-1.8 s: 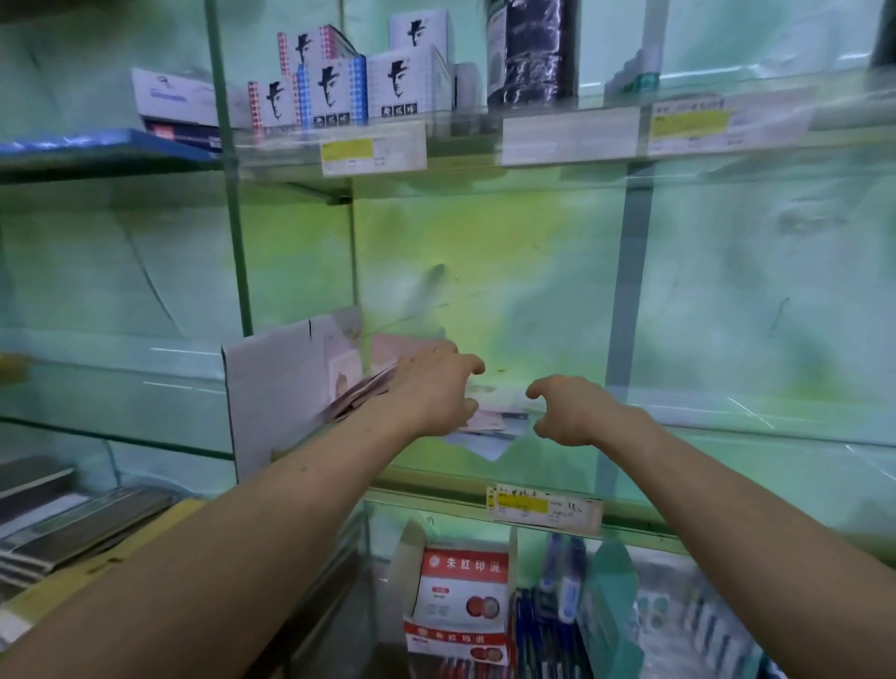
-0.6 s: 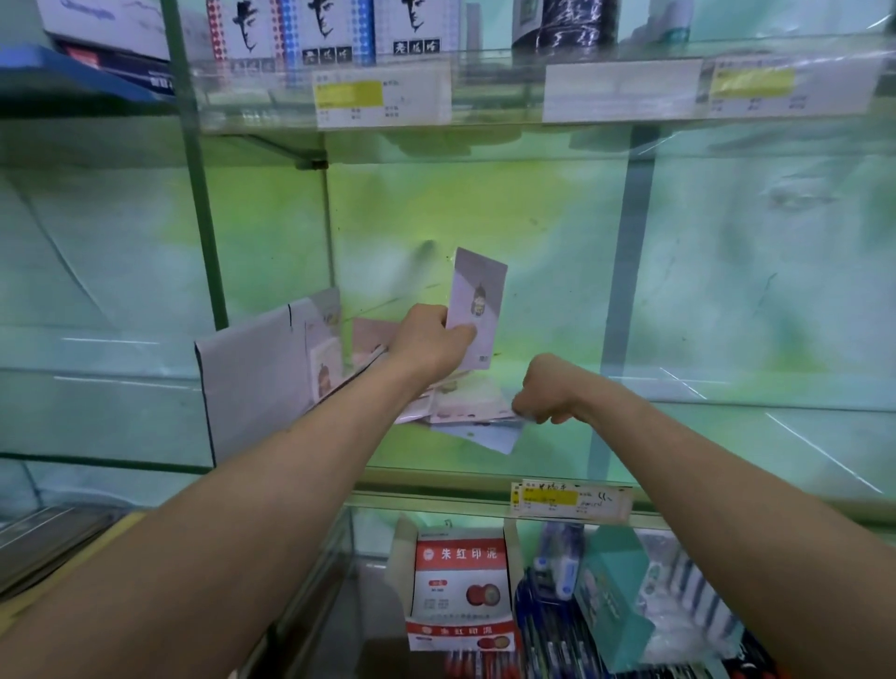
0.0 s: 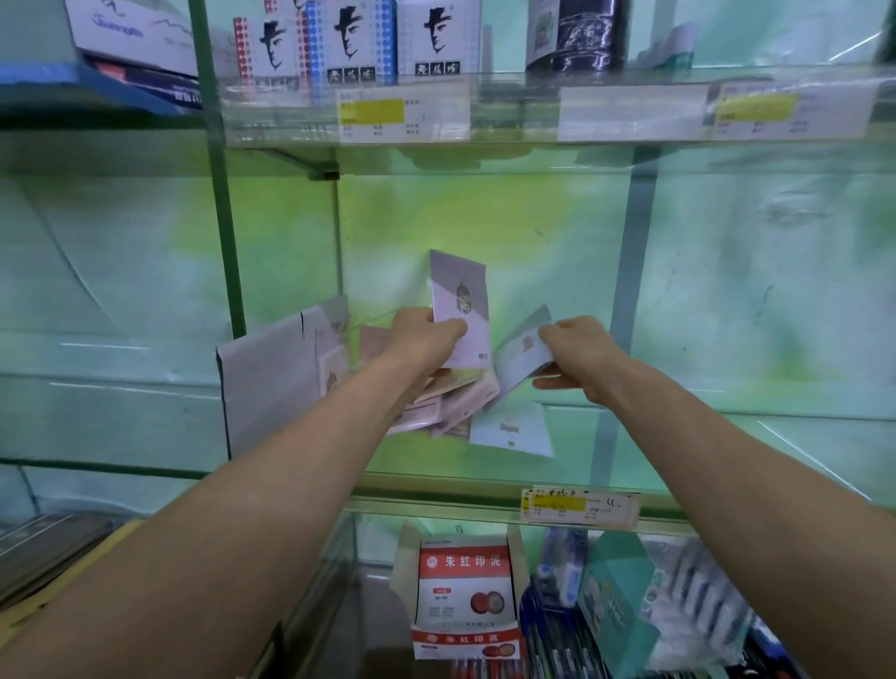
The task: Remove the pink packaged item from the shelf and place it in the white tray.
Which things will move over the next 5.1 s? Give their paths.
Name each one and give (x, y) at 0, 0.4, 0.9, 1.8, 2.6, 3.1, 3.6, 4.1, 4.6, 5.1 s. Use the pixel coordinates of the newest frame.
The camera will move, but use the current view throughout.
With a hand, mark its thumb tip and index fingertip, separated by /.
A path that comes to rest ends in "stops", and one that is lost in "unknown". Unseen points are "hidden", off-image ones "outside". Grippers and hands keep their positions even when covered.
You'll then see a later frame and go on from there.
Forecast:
pink sticky-note packet with cartoon girl: (459, 309) (472, 299) (448, 317) (716, 420) hidden hidden hidden hidden hidden hidden
light blue sticky-note packet with bear: (522, 351) (520, 344) (531, 346) (892, 478) hidden hidden hidden hidden hidden hidden
left hand: (461, 329)/(465, 330) (478, 311)/(477, 312) (463, 320)/(464, 330) (695, 416)/(707, 410) unknown
right hand: (546, 340)/(531, 349) (551, 316)/(551, 325) (539, 321)/(531, 331) (876, 447)/(851, 443) unknown

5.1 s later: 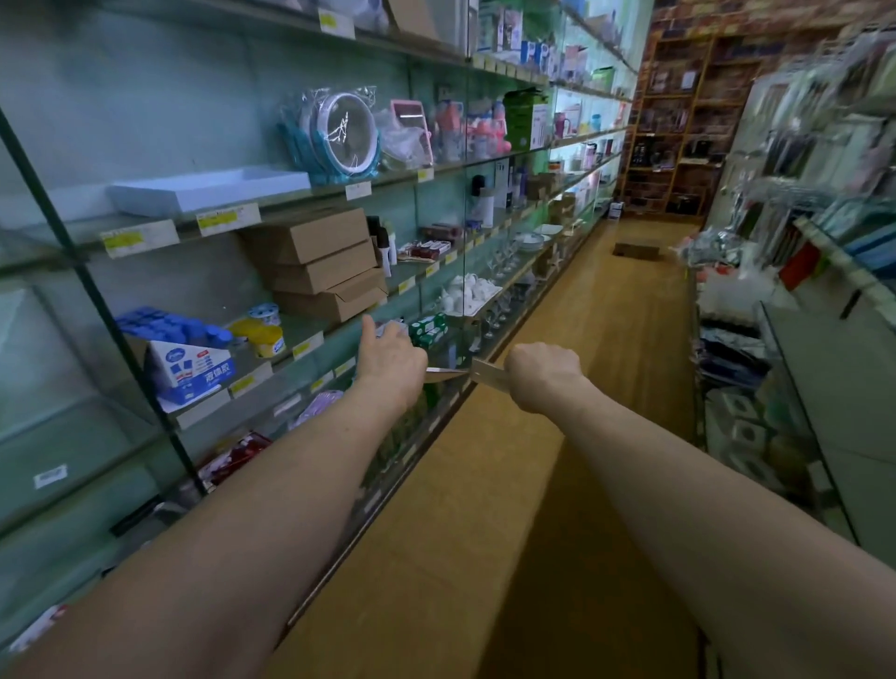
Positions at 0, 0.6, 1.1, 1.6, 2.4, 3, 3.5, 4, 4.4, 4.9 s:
pink sticky-note packet with cartoon girl: (442, 374) (409, 322) (376, 246) (325, 160) (220, 121) (213, 154) (165, 172) (192, 157) (164, 145) (136, 153)
light blue sticky-note packet with bear: (489, 374) (455, 310) (412, 234) (362, 155) (336, 94) (298, 93) (262, 110) (270, 92) (266, 104) (229, 148)
left hand: (401, 371)/(405, 369) (377, 325)/(375, 321) (350, 250)/(350, 249) (297, 173)/(299, 171) (229, 129)/(219, 127) (190, 105)/(211, 142) (171, 153)/(161, 160) (191, 135)/(184, 142) (169, 130)/(164, 133) (140, 151)/(127, 143)
right hand: (520, 375)/(513, 376) (482, 311)/(474, 316) (434, 242)/(428, 247) (374, 171)/(373, 178) (284, 121)/(271, 121) (236, 135)/(227, 139) (228, 149)/(211, 133) (215, 121)/(217, 122) (221, 138)/(207, 133) (185, 175)/(176, 172)

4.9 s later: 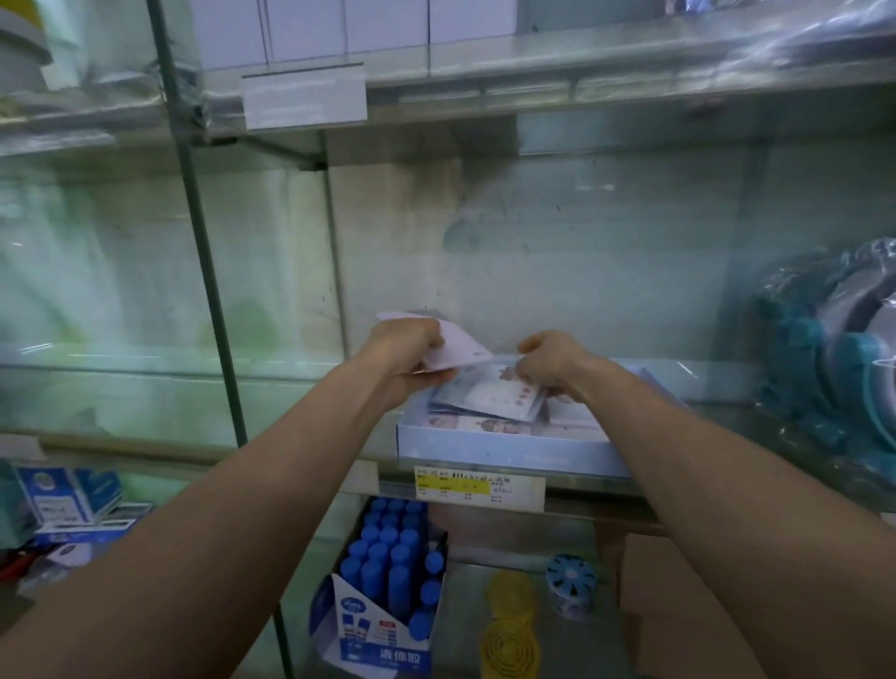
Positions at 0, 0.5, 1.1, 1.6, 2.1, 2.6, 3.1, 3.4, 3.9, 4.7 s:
pink sticky-note packet with cartoon girl: (442, 342) (460, 342) (521, 320) (528, 365) (540, 315) (575, 323) (572, 400) (571, 404) (558, 410) hidden
light blue sticky-note packet with bear: (490, 392) (477, 394) (535, 393) (535, 393) (535, 393) (535, 393) (535, 393) (535, 393) (535, 393) hidden
left hand: (440, 343)/(443, 327) (445, 353)/(436, 315) (478, 326)/(481, 331) (493, 369)/(511, 338) (518, 343)/(520, 339) (541, 336)/(547, 343) (494, 396)/(518, 387) (486, 401)/(506, 383) (494, 401)/(511, 385) (420, 365)/(416, 339)
right hand: (512, 372)/(520, 359) (507, 400)/(505, 392) (556, 330)/(548, 327) (584, 348)/(580, 332) (574, 333)/(579, 334) (591, 322)/(585, 324) (600, 403)/(595, 407) (599, 413)/(591, 410) (576, 404)/(564, 402) (480, 365)/(454, 358)

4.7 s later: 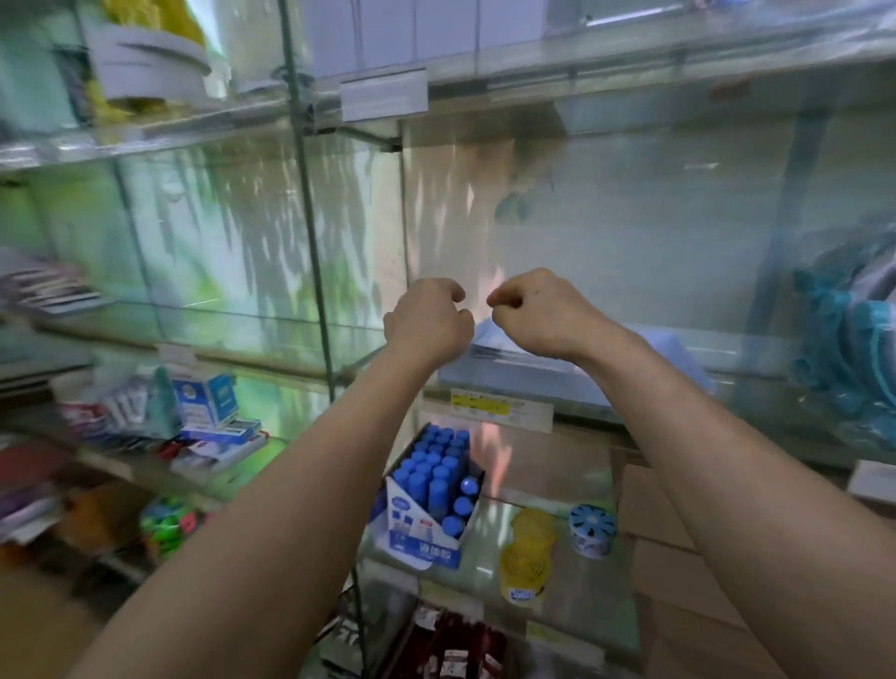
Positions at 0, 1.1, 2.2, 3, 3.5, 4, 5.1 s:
left hand: (461, 306)/(462, 288) outside outside outside outside outside (2, 261)/(15, 256)
right hand: (505, 305)/(488, 303) outside/(14, 608) outside outside outside outside (28, 257)/(40, 247)

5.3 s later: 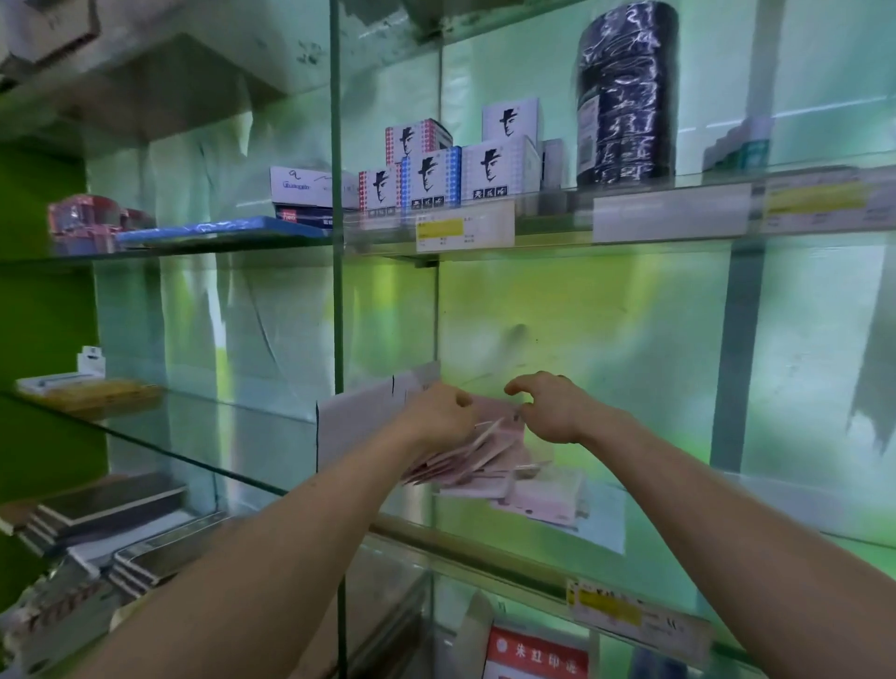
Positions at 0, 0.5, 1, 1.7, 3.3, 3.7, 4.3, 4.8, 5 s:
pale pink sticky-note packet: (493, 412) (480, 416) (482, 362) (442, 339) (447, 339) (449, 340) (439, 325) (486, 320) (550, 336)
pink sticky-note packet with cartoon girl: hidden hidden hidden (418, 428) hidden hidden (463, 373) (530, 361) (587, 383)
left hand: (466, 410)/(476, 425) (455, 419)/(459, 394) (459, 368)/(446, 384) (410, 355)/(401, 374) (414, 353)/(418, 368) (415, 355)/(422, 369) (413, 341)/(407, 364) (463, 332)/(457, 356) (521, 348)/(509, 375)
right hand: (518, 407)/(505, 384) (520, 417)/(516, 416) (515, 370)/(523, 333) (432, 426)/(428, 407) unknown

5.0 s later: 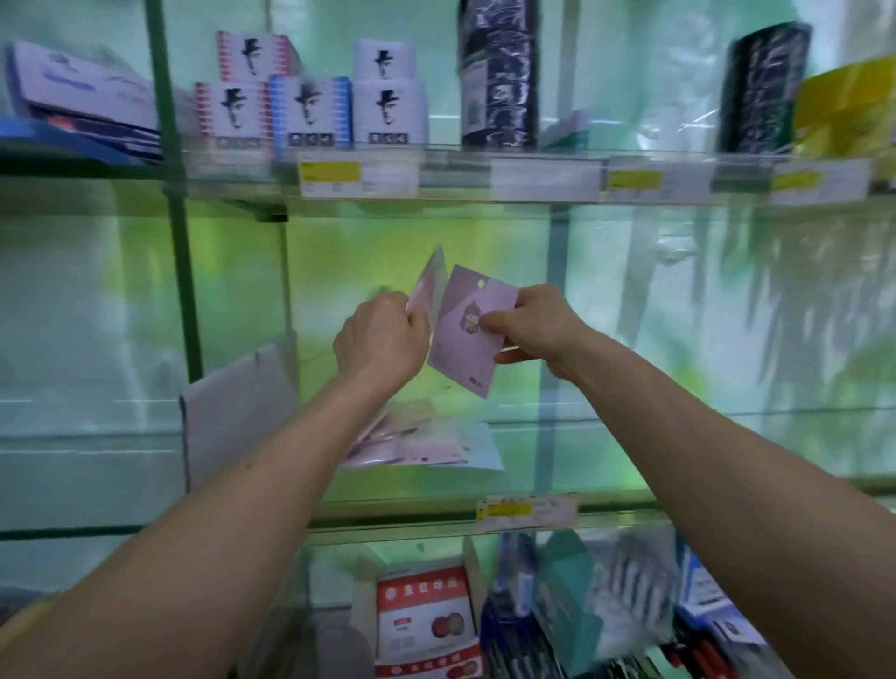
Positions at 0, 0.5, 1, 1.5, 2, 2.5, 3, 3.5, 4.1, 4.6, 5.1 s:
pale pink sticky-note packet: (427, 291) (694, 388) outside hidden hidden hidden hidden outside outside outside outside
pink sticky-note packet with cartoon girl: (470, 330) (779, 401) outside hidden outside outside outside outside outside outside outside
left hand: (408, 304)/(400, 331) (684, 359)/(668, 387) outside outside outside outside outside outside outside outside outside
right hand: (486, 324)/(478, 319) (798, 381)/(775, 387) outside unknown

